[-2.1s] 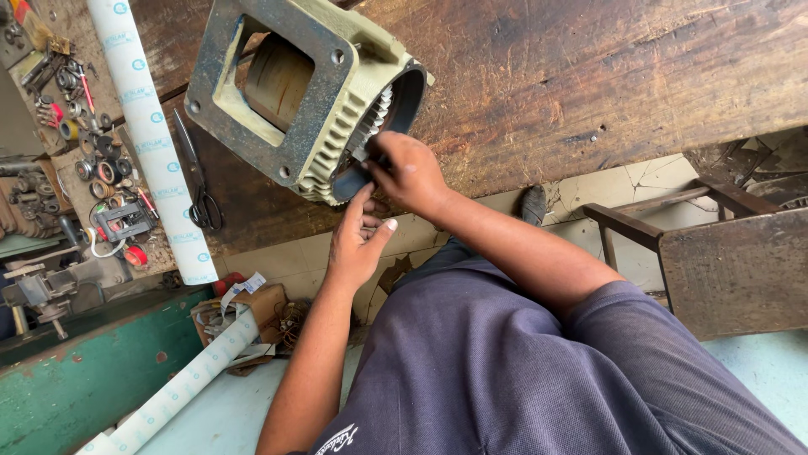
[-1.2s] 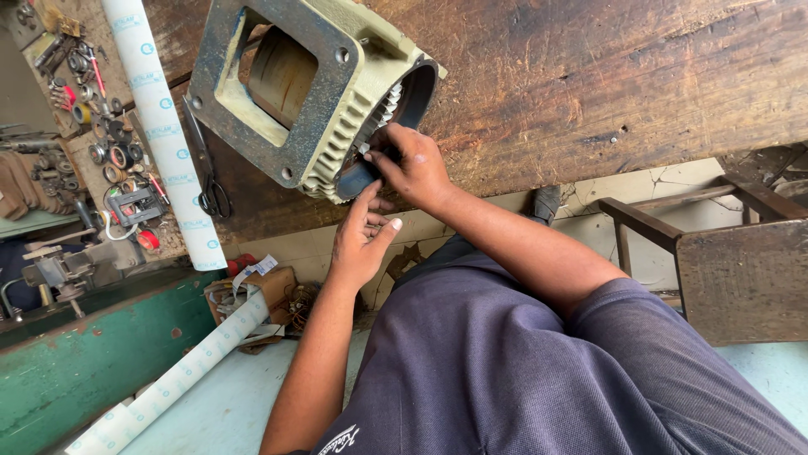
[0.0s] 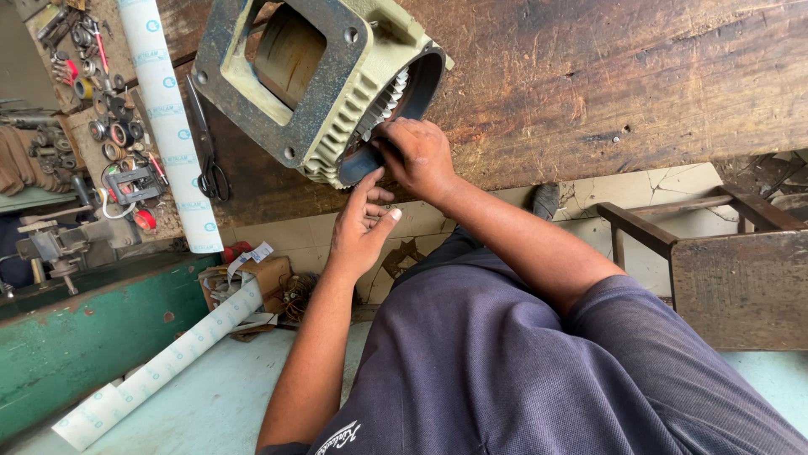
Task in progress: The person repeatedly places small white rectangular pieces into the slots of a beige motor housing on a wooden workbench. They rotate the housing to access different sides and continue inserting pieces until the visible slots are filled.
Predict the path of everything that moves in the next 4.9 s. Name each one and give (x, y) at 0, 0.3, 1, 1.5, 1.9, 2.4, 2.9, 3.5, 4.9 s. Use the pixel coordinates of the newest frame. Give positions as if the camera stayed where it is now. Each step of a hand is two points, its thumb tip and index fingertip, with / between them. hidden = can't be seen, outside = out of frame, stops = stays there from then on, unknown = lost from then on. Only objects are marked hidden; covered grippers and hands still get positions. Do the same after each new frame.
small white insulation paper piece: (367, 136) (366, 138) hidden hidden (280, 83) (271, 87) hidden hidden hidden
left hand: (398, 215)/(379, 170) (401, 218)/(379, 172) (348, 220)/(343, 201) (168, 78)/(176, 67) (271, 75)/(289, 57) (267, 91)/(278, 70) (273, 100)/(282, 80) (266, 93)/(277, 69) (270, 77)/(271, 61)
right hand: (379, 145)/(381, 135) (377, 143)/(378, 134) (336, 217)/(319, 205) (148, 124)/(130, 99) (163, 51)/(172, 43) (221, 34)/(239, 57) (221, 89)/(251, 62) (216, 50)/(236, 47) (210, 20)/(225, 25)

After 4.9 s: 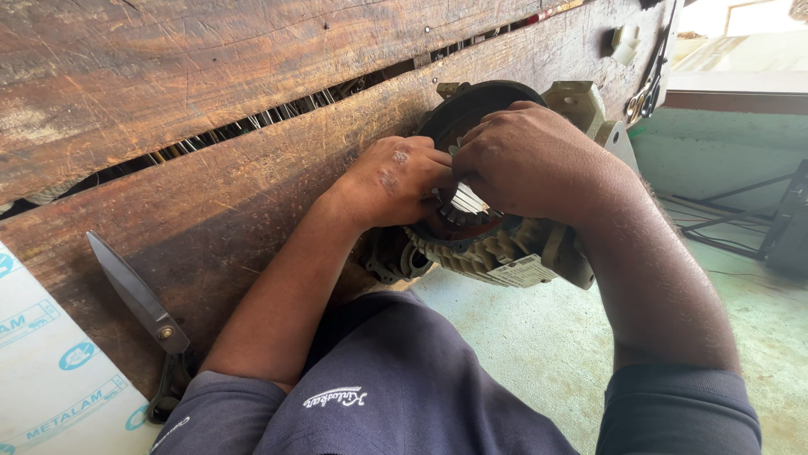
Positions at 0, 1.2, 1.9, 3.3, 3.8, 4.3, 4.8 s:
small white insulation paper piece: hidden hidden hidden (537, 182) (493, 234) (474, 274) (468, 291)
left hand: (438, 200)/(445, 186) (448, 185)/(452, 167) (593, 214)/(597, 208) (515, 186)/(510, 172) (465, 230)/(465, 228) (453, 265)/(452, 261) (446, 285)/(447, 281)
right hand: (470, 176)/(468, 174) (516, 200)/(515, 178) (583, 124)/(594, 116) (553, 193)/(565, 176) (514, 245)/(518, 240) (484, 293)/(491, 279) (475, 311)/(484, 297)

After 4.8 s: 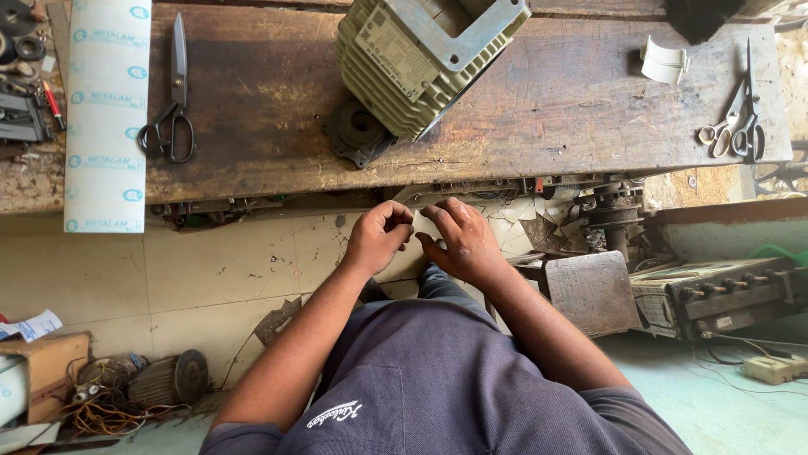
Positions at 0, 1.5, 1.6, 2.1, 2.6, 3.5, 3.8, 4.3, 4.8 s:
small white insulation paper piece: (424, 225) (507, 222) (509, 218) (518, 209) stops
left hand: (410, 226)/(411, 220) (482, 217)/(481, 212) (484, 215)/(483, 209) (495, 206)/(495, 199) (503, 206)/(504, 198) (502, 212)/(503, 207) (502, 209)/(503, 204) (497, 206)/(496, 201) (492, 204)/(494, 201)
right hand: (422, 241)/(426, 210) (510, 235)/(516, 205) (512, 233)/(517, 201) (517, 224)/(519, 192) (533, 219)/(539, 190) (533, 224)/(540, 196) (532, 223)/(538, 192) (531, 222)/(532, 191) (534, 226)/(535, 197)

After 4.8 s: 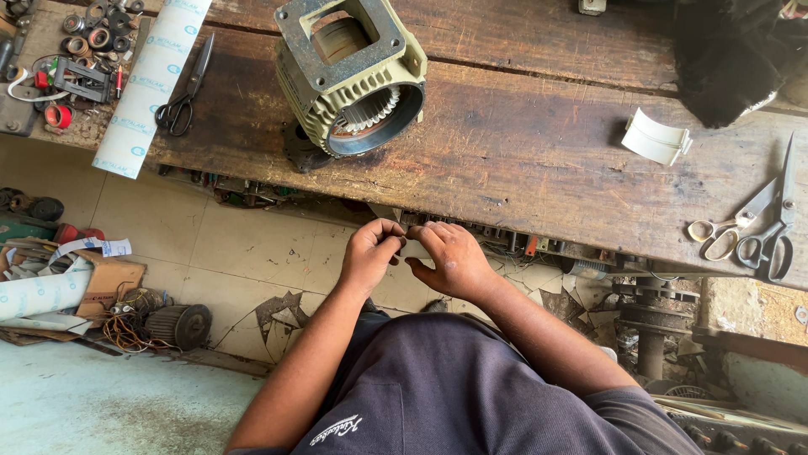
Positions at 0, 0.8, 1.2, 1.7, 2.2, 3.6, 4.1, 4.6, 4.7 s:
small white insulation paper piece: (415, 249) (416, 253) (413, 254) (394, 248) (351, 227) (309, 224) (343, 224) (384, 211) (387, 207)
left hand: (399, 238)/(402, 235) (399, 246)/(400, 239) (397, 250)/(399, 242) (380, 246)/(383, 236) (345, 229)/(347, 224) (309, 218)/(309, 211) (325, 222)/(332, 211) (370, 218)/(372, 204) (368, 215)/(371, 198)
right hand: (410, 264)/(412, 235) (413, 269)/(415, 239) (413, 268)/(412, 240) (395, 260)/(392, 234) (350, 242)/(344, 213) (291, 231)/(297, 209) (330, 229)/(339, 213) (375, 219)/(380, 199) (377, 214)/(383, 192)

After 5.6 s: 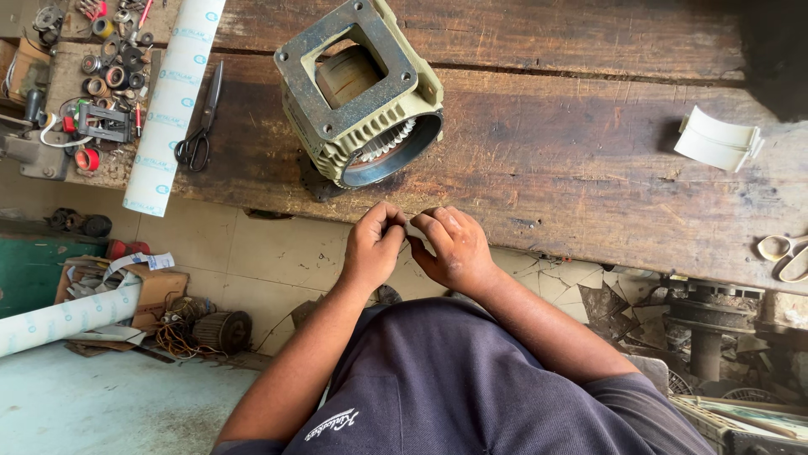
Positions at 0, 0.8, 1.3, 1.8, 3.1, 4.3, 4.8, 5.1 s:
small white insulation paper piece: (415, 231) (417, 238) (408, 248) (397, 256) (315, 267) hidden hidden hidden
left hand: (400, 227)/(403, 225) (398, 233)/(401, 229) (391, 239)/(391, 231) (380, 253)/(382, 243) (309, 268)/(312, 253) (288, 168)/(280, 154) (296, 170)/(287, 152) (298, 171)/(289, 151)
right hand: (415, 247)/(417, 220) (413, 252)/(417, 223) (401, 263)/(401, 231) (389, 268)/(392, 242) (305, 268)/(303, 255) (351, 178)/(354, 171) (353, 174)/(358, 163) (352, 172)/(360, 165)

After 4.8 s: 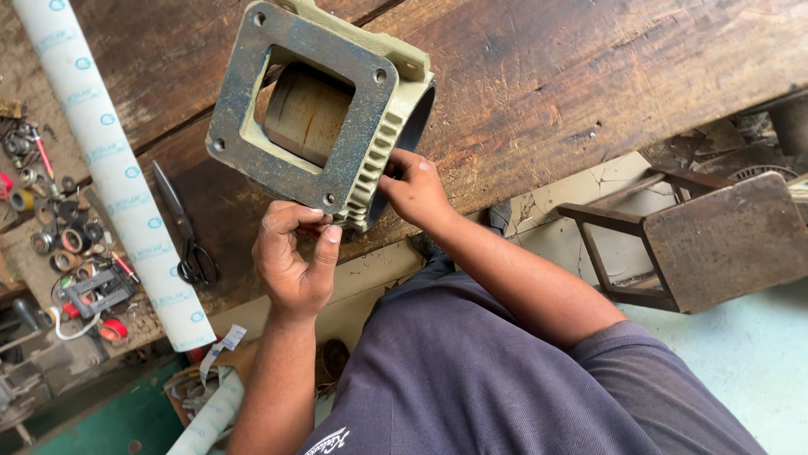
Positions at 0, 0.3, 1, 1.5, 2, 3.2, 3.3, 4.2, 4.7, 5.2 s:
left hand: (334, 226)/(314, 215) (338, 226)/(313, 212) (335, 226)/(308, 215) (335, 227)/(308, 216) (334, 225)/(306, 215) (389, 239)/(378, 218) (386, 242)/(377, 222) (387, 241)/(374, 224) (388, 235)/(376, 225) (386, 239)/(373, 232)
right hand: (376, 176)/(372, 160) (373, 175)/(374, 161) (373, 200)/(370, 166) (376, 192)/(366, 174) (371, 191)/(373, 178) (383, 200)/(382, 187) (376, 197)/(376, 185) (384, 203)/(385, 192) (375, 200)/(380, 187) (363, 199)/(366, 179)

